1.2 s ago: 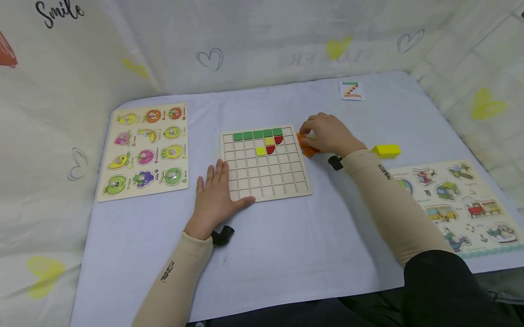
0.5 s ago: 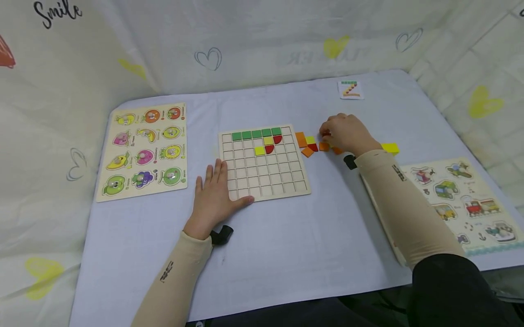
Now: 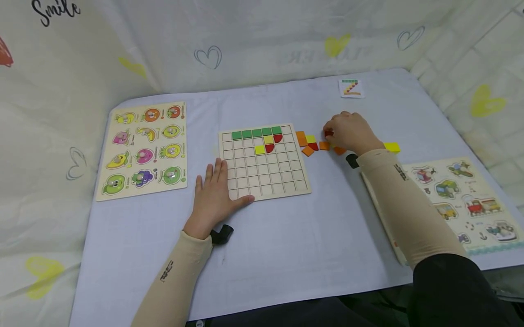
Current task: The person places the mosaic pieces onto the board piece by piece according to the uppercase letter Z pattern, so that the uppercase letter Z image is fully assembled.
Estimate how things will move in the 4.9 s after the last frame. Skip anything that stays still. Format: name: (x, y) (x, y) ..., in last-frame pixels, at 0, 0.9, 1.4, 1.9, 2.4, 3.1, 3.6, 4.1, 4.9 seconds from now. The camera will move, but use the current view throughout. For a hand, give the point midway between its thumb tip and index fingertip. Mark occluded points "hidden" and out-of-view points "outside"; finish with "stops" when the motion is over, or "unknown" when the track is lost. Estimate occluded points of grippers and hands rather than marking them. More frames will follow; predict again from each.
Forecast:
red quarter-circle tile: (328, 134) (275, 150) (262, 156) stops
yellow square tile: (311, 139) (311, 139) (311, 139) (311, 139) (313, 137) (315, 135) (315, 136) (289, 144) (251, 159)
right hand: (333, 137) (280, 154) (266, 161) (265, 161) (295, 144) (324, 134) (325, 136) (299, 145) (260, 158)

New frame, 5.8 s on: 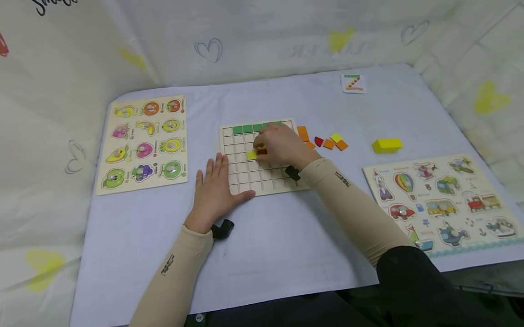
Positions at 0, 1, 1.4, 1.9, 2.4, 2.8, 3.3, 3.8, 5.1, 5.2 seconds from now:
red quarter-circle tile: (318, 141) (324, 137) (326, 136) (306, 140) (266, 157) (254, 163) stops
yellow square tile: (336, 137) (336, 137) (336, 137) (336, 137) (336, 137) (336, 137) (336, 137) (336, 137) (329, 138) (321, 139)
right hand: (264, 153) (333, 140) (331, 138) (310, 145) (269, 161) (257, 166) (257, 166) (292, 145) (334, 140) (326, 141)

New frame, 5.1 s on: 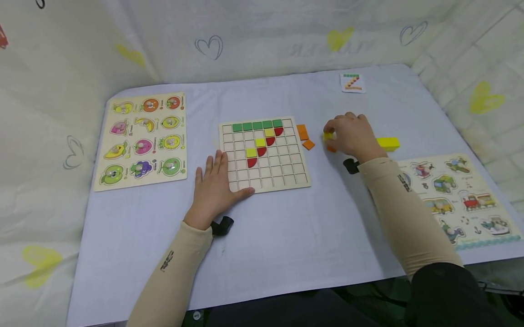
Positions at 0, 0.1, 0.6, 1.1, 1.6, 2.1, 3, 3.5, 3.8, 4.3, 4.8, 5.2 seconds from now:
yellow square tile: (329, 136) (321, 137) (273, 151) (244, 161) stops
orange square tile: (309, 144) (309, 144) (309, 144) (309, 144) (309, 144) (312, 144) (317, 143) (284, 153) (259, 163) (243, 172) stops
right hand: (333, 138) (326, 139) (277, 154) (248, 163) (246, 164) (284, 147) (324, 146) (289, 156) (264, 166) (249, 173) (259, 169) (301, 153)

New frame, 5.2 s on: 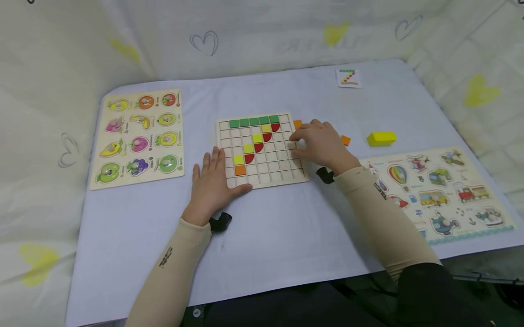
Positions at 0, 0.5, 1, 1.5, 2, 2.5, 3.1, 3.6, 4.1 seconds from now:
orange square tile: (329, 142) (329, 142) (326, 140) (284, 154) (254, 167) stops
right hand: (298, 149) (334, 142) (334, 142) (291, 156) (259, 168) (258, 168) (322, 148) (349, 141) (351, 141)

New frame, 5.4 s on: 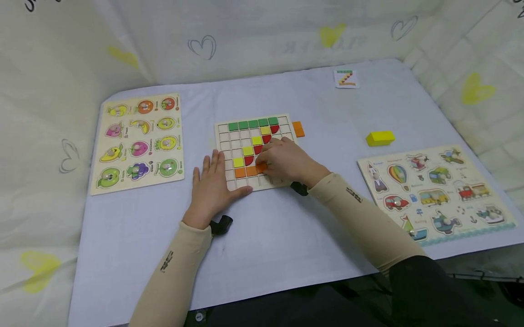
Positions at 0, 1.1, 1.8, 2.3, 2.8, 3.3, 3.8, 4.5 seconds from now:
orange square tile: (300, 133) (299, 133) (305, 135) (297, 146) (277, 164) (273, 167) stops
right hand: (267, 169) (305, 135) (312, 137) (304, 149) (282, 166) (280, 167) (299, 131) unknown

